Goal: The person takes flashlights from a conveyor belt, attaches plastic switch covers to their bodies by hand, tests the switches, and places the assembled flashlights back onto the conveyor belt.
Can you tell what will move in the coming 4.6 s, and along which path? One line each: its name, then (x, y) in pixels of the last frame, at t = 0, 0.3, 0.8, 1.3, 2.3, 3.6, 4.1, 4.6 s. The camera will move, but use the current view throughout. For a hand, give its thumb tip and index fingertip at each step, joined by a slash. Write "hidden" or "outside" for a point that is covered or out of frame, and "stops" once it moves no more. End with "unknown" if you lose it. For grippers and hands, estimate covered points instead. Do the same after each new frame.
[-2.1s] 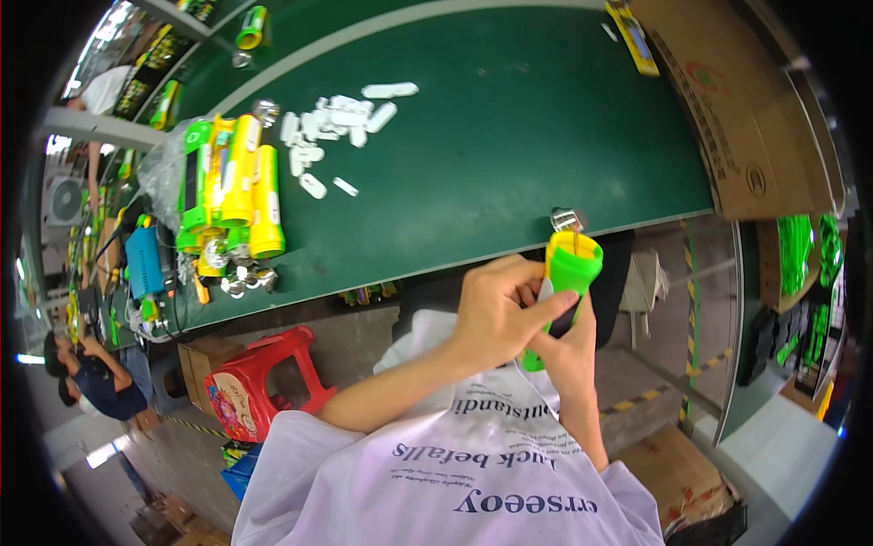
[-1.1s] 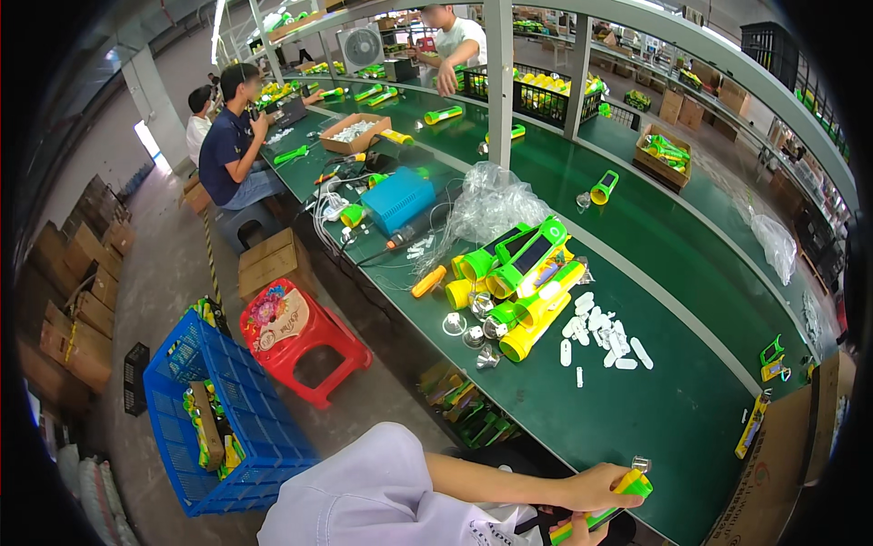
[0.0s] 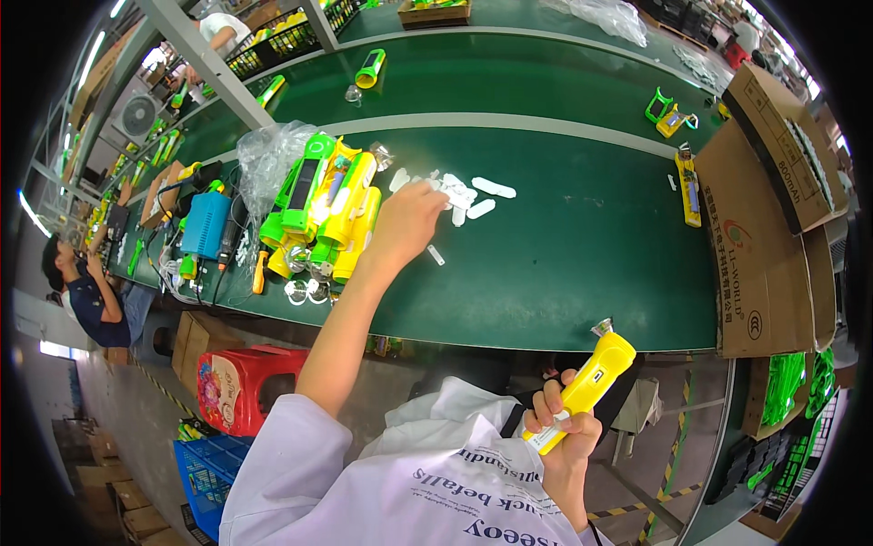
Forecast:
green and yellow flashlight: (580, 392) (581, 398) (579, 394) (567, 400) (567, 402) (572, 407) (572, 409) (576, 419)
small white switch cover: hidden hidden (517, 274) (576, 383) (572, 390) (576, 390) (576, 392) (581, 401)
left hand: (440, 205)/(443, 201) (455, 192)/(457, 191) (513, 281)/(517, 272) (564, 390)/(576, 379) (568, 386)/(570, 379) (566, 390)/(582, 385) (569, 393)/(582, 386) (575, 401)/(584, 397)
right hand: (568, 427)/(570, 379) (565, 432)/(568, 386) (559, 430)/(563, 382) (543, 435)/(543, 393) (536, 434)/(538, 392) (546, 435)/(546, 403) (548, 436)/(545, 403) (553, 440)/(552, 416)

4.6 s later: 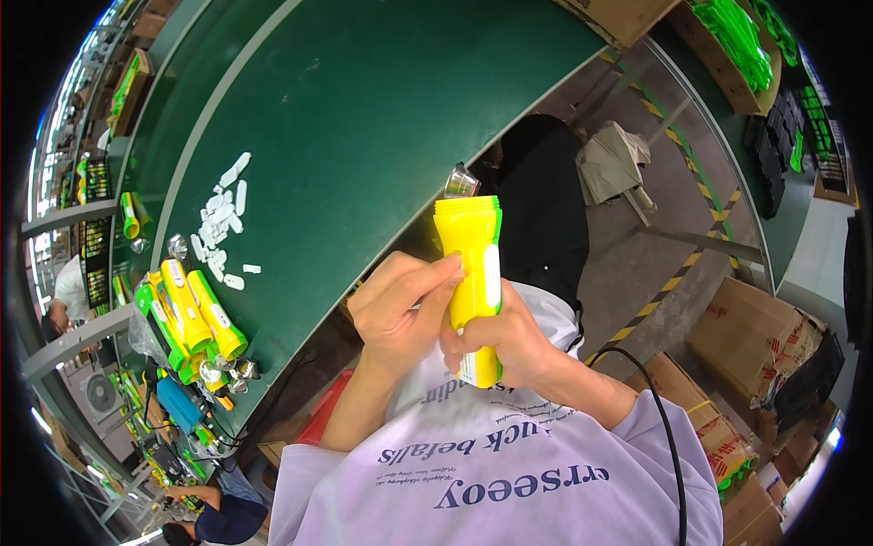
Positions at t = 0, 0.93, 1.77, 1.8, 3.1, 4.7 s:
green and yellow flashlight: (473, 289) (536, 287) (552, 295) (551, 295) (536, 294) (146, 134)
small white switch cover: (458, 266) (509, 267) (538, 272) (537, 272) (526, 272) hidden
left hand: (454, 272)/(455, 261) (510, 259)/(529, 266) (533, 256)/(556, 282) (533, 257)/(555, 283) (521, 264)/(544, 284) (170, 124)/(163, 146)
right hand: (463, 338)/(444, 310) (508, 333)/(491, 298) (524, 318)/(521, 300) (523, 318)/(521, 300) (512, 318)/(516, 289) (470, 122)/(467, 115)

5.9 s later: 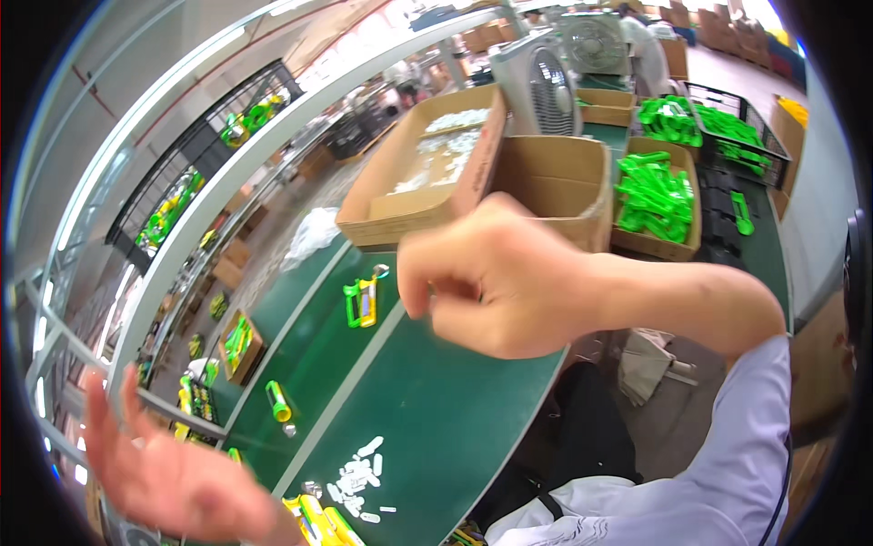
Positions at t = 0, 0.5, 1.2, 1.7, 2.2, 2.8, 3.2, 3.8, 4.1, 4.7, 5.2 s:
green and yellow flashlight: (362, 302) (362, 302) (362, 302) (362, 302) (357, 312) (363, 308) (365, 307) (461, 411) (461, 437) (465, 451) (466, 455)
right hand: (445, 309)/(439, 305) (594, 489)/(591, 486) (551, 505)/(549, 504) (520, 508)/(512, 507) (503, 422)/(492, 425) (504, 363)/(495, 366) (500, 361)/(493, 363) (458, 418)/(447, 419) (461, 441)/(454, 440) (461, 455)/(456, 448) (461, 455)/(456, 452)

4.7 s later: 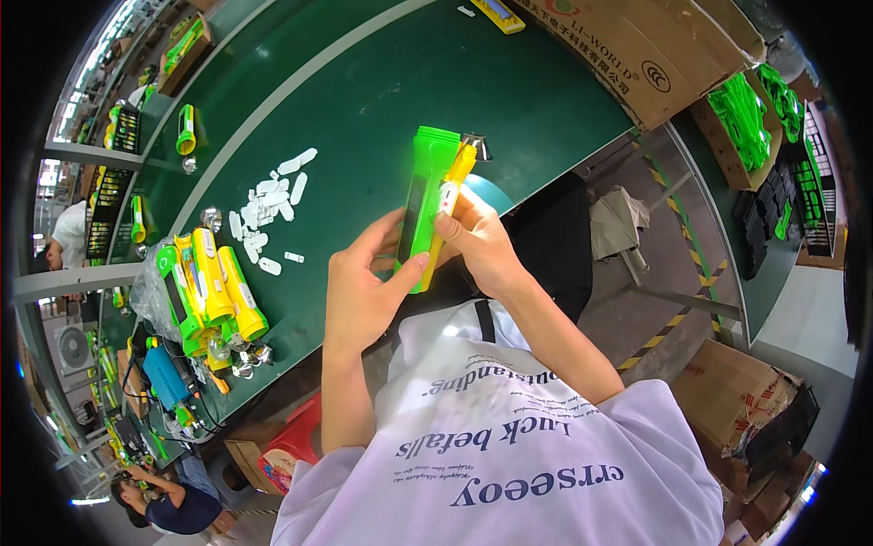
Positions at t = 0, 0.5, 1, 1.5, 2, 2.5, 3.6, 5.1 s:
green and yellow flashlight: (432, 207) (431, 213) (425, 214) (429, 219) (435, 218) (499, 222) (540, 251) (535, 260)
left hand: (422, 255)/(404, 208) (419, 262)/(405, 216) (418, 260)/(397, 219) (426, 268)/(407, 222) (442, 264)/(416, 218) (495, 279)/(465, 242) (256, 217)/(257, 211) (388, 245)/(387, 235)
right hand: (437, 212)/(424, 198) (437, 211)/(422, 204) (429, 212)/(428, 203) (436, 212)/(421, 212) (440, 214)/(424, 227) (464, 236)/(471, 227) (506, 282)/(514, 240) (500, 290)/(507, 247)

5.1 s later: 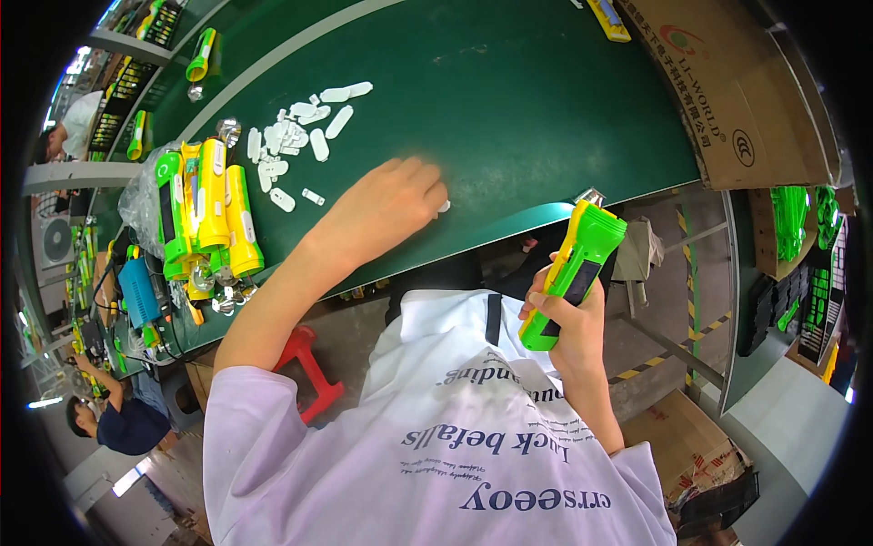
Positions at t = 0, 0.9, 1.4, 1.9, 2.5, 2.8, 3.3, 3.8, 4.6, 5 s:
green and yellow flashlight: (573, 276) (564, 278) (561, 277) (564, 279) (547, 289) (547, 296) (540, 305) (529, 306) (575, 321) (573, 285)
white oval plastic cover: (445, 206) (502, 223) (541, 261) (550, 260) (531, 278) (532, 284) (528, 288) (532, 298) (591, 306) hidden
left hand: (426, 213)/(428, 201) (480, 245)/(500, 215) (532, 276)/(542, 244) (540, 274)/(545, 265) (553, 286)/(542, 271) (552, 287)/(540, 274) (559, 280)/(530, 281) (534, 243)/(548, 258) (603, 263)/(592, 299) (431, 241)/(439, 237)
right hand: (535, 298)/(551, 255) (526, 302)/(543, 268) (519, 302)/(536, 259) (524, 303)/(540, 264) (512, 309)/(533, 268) (507, 312)/(528, 275) (507, 326)/(521, 296) (502, 349)/(504, 306) (548, 345)/(553, 325) (575, 327)/(555, 277)

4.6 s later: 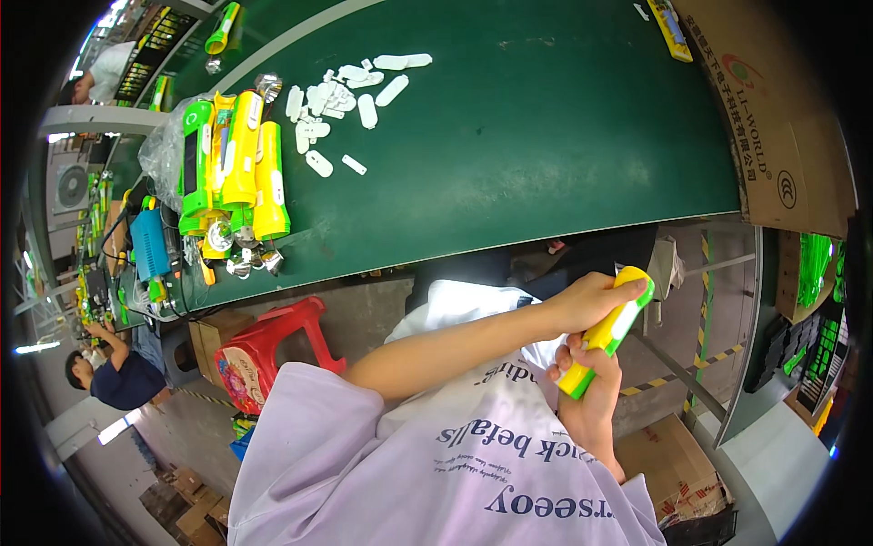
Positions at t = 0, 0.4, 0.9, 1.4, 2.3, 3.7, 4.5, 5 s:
green and yellow flashlight: (606, 332) (613, 296) (605, 290) (606, 289) (602, 287) (604, 293) (603, 308) (602, 320)
white oval plastic cover: (623, 319) hidden hidden hidden (622, 282) (624, 289) (623, 305) (623, 320)
small white switch cover: hidden hidden hidden (357, 95) hidden (611, 267) (606, 283) (608, 296)
left hand: (641, 278)/(622, 313) (477, 229)/(485, 227) (319, 127)/(320, 115) (355, 94)/(352, 87) (542, 189)/(544, 188) (605, 269)/(611, 264) (610, 278)/(606, 240) (615, 290)/(615, 292)
right hand: (578, 353)/(584, 333) (608, 338)/(596, 286) (595, 330)/(583, 275) (595, 332)/(584, 278) (587, 336)/(576, 277) (595, 346)/(580, 287) (591, 359)/(581, 309) (589, 369)/(577, 326)

